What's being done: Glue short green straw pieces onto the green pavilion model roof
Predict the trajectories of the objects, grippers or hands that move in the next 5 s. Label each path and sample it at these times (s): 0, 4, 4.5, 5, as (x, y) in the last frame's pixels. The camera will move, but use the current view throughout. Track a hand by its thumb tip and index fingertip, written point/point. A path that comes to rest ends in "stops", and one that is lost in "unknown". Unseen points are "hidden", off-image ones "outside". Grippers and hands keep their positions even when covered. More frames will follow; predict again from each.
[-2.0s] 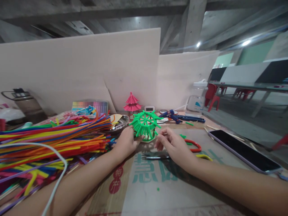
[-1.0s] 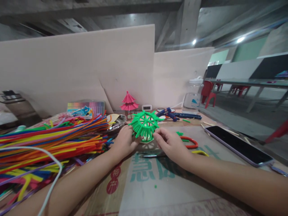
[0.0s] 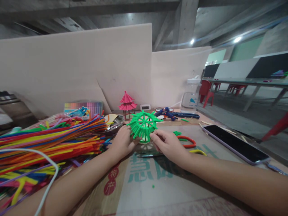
blue hot glue gun: (165, 113) hidden (163, 112) (182, 119)
left hand: (140, 138)/(138, 133) (136, 135)/(137, 131) (136, 135)/(136, 131) (134, 133)/(135, 125)

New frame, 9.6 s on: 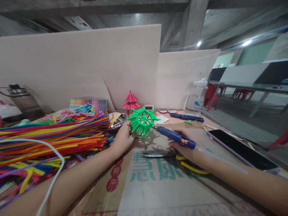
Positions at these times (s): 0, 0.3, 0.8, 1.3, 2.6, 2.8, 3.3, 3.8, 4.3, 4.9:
blue hot glue gun: (176, 137) (175, 137) (175, 137) (175, 137) (175, 137) (175, 137) (174, 138) (174, 138) (173, 137) (168, 110)
right hand: (170, 141)/(168, 135) (170, 141)/(168, 134) (170, 141)/(168, 136) (169, 141)/(167, 136) (169, 141)/(168, 137) (169, 141)/(168, 137) (169, 143)/(167, 137) (168, 142)/(167, 136) (168, 142)/(168, 138) (167, 115)/(169, 116)

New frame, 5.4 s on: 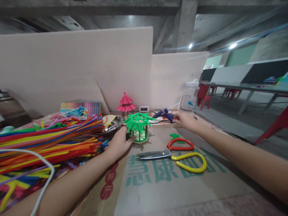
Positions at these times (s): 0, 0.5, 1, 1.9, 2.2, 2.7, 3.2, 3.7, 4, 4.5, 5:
short green straw piece: hidden (175, 132) (171, 127) (153, 130) (153, 129) (153, 130) (152, 131) (152, 132) (152, 132) (152, 132) hidden
left hand: (135, 135)/(134, 127) (136, 136)/(134, 127) (136, 136)/(135, 129) (138, 137)/(135, 133) (137, 137)/(135, 133) (137, 137)/(135, 132) (136, 138)/(136, 132) (137, 139)/(137, 133) (137, 138)/(137, 133) (138, 138)/(137, 132) (138, 139)/(137, 135)
right hand: (174, 121)/(173, 121) (177, 134)/(177, 134) (175, 128)/(175, 131) (156, 134)/(159, 140) (156, 134)/(159, 140) (155, 136)/(157, 134) (154, 140)/(151, 128) (154, 138)/(152, 132) stops

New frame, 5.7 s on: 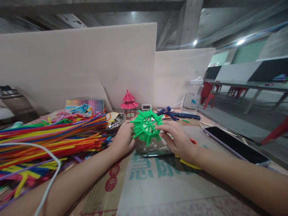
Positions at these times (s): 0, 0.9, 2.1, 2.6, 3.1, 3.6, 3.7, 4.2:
left hand: (134, 136)/(138, 132) (136, 135)/(138, 131) (138, 135)/(139, 129) (139, 134)/(140, 129) (139, 134)/(139, 129) stops
right hand: (162, 133)/(155, 130) (166, 130)/(165, 135) (155, 135)/(156, 132) (161, 127)/(162, 128) (172, 119)/(170, 115) (166, 118)/(167, 115) (167, 115)/(168, 113) (169, 132)/(169, 132)

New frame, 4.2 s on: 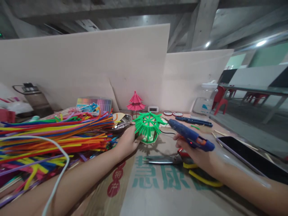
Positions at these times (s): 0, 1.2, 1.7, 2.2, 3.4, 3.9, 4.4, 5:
right hand: (178, 138)/(177, 138) (172, 148)/(174, 143) (173, 149)/(174, 144) stops

